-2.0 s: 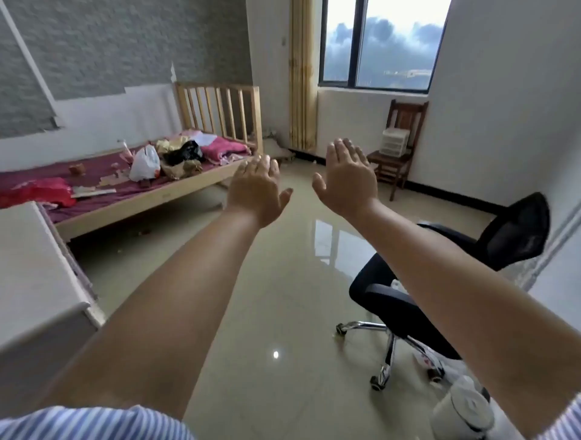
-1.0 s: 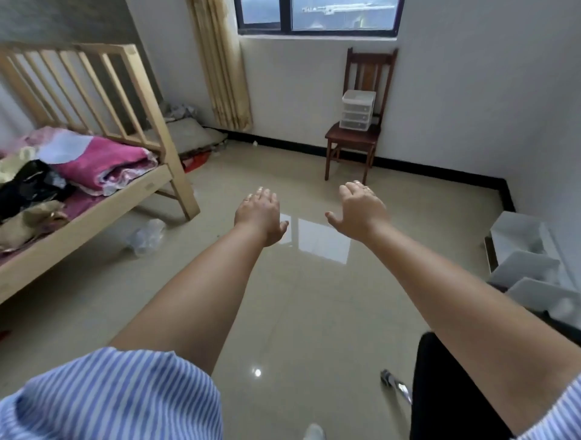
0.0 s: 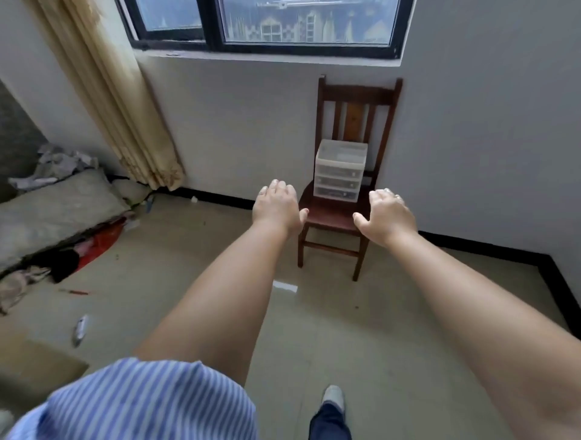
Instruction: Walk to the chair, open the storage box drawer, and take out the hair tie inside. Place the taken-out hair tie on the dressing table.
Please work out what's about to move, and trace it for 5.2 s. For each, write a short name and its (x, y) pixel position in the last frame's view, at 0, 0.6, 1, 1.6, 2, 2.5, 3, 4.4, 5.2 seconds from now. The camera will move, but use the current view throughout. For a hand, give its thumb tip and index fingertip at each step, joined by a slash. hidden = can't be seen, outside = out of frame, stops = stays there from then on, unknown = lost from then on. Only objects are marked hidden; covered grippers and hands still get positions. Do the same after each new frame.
grey-white scrunchie: hidden hidden hidden hidden hidden (338, 177) (338, 180) (322, 165) (441, 191)
yellow hair tie: hidden hidden hidden hidden hidden (349, 184) hidden hidden (446, 210)
left hand: (304, 208)/(285, 185) (311, 143)/(304, 138) (321, 157)/(320, 150) (321, 165)/(319, 159) (321, 164)/(320, 156) (313, 185)/(319, 176) (332, 191)/(335, 191) (318, 175)/(315, 179) (456, 201)/(461, 209)
right hand: (356, 214)/(372, 202) (347, 145)/(355, 146) (335, 171)/(341, 175) (335, 176)/(336, 172) (337, 181)/(337, 178) (331, 198)/(329, 197) (350, 192)/(350, 196) (339, 183)/(337, 185) (461, 212)/(463, 221)

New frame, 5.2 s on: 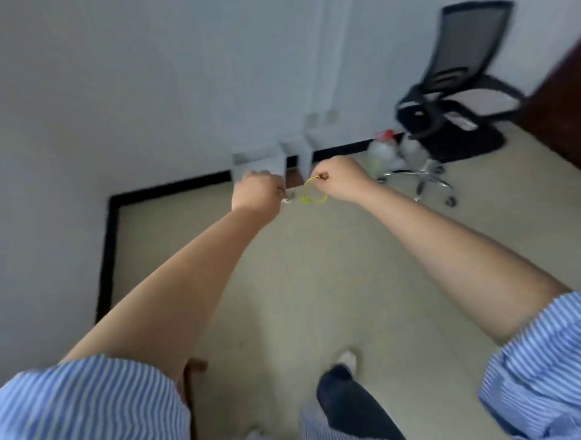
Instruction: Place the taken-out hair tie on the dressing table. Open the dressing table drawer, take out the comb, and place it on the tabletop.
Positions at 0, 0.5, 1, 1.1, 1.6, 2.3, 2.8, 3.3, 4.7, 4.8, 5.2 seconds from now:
grey-white scrunchie: (287, 196) outside outside outside outside outside outside outside stops
yellow hair tie: (313, 190) outside outside outside outside outside outside stops
left hand: (277, 189)/(278, 188) outside outside outside outside outside outside outside outside outside outside
right hand: (314, 177)/(311, 181) outside outside outside outside outside outside outside outside outside outside

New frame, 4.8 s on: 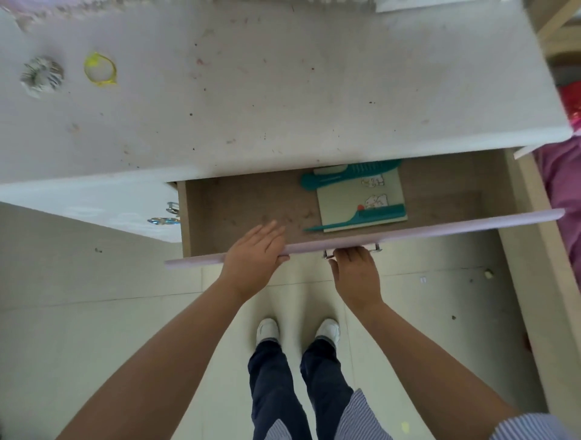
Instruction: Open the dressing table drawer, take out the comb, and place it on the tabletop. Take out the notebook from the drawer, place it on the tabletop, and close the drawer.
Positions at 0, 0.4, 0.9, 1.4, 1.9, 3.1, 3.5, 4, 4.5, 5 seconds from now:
teal wide-tooth comb: (350, 173) (350, 173) (360, 186) (315, 188) (175, 92) (179, 79) stops
teal tail comb: (360, 219) (360, 219) (355, 228) (352, 186) (256, 135) (231, 83) stops
pale green cartoon notebook: (360, 196) (360, 196) (360, 196) (360, 196) (360, 196) (360, 196) (356, 206) (336, 216) (337, 99) (330, 57)
left hand: (291, 248)/(273, 248) (285, 234)/(278, 228) (311, 198)/(315, 183) (286, 232)/(269, 222) (181, 140)/(166, 144) (310, 223)/(311, 208) (325, 211)/(317, 215) (294, 244)/(285, 250) (292, 102)/(278, 99) (274, 73)/(261, 46)
right hand: (335, 287)/(338, 272) (362, 236)/(364, 238) (370, 214)/(363, 212) (367, 165)/(363, 172) (279, 115)/(279, 126) (385, 200)/(393, 202) (376, 202)/(387, 205) (369, 216)/(377, 225) (358, 119)/(362, 124) (358, 104)/(353, 105)

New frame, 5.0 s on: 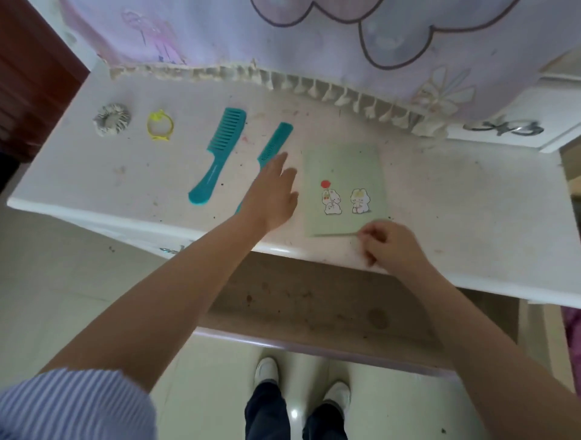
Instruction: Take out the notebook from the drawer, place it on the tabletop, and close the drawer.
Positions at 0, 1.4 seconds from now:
lilac-fronted dressing table drawer: (350, 322) (334, 285)
pale green cartoon notebook: (345, 190) (332, 206)
left hand: (294, 187)/(289, 162) (310, 272)/(262, 258)
right hand: (361, 236)/(357, 235) (377, 343)/(403, 296)

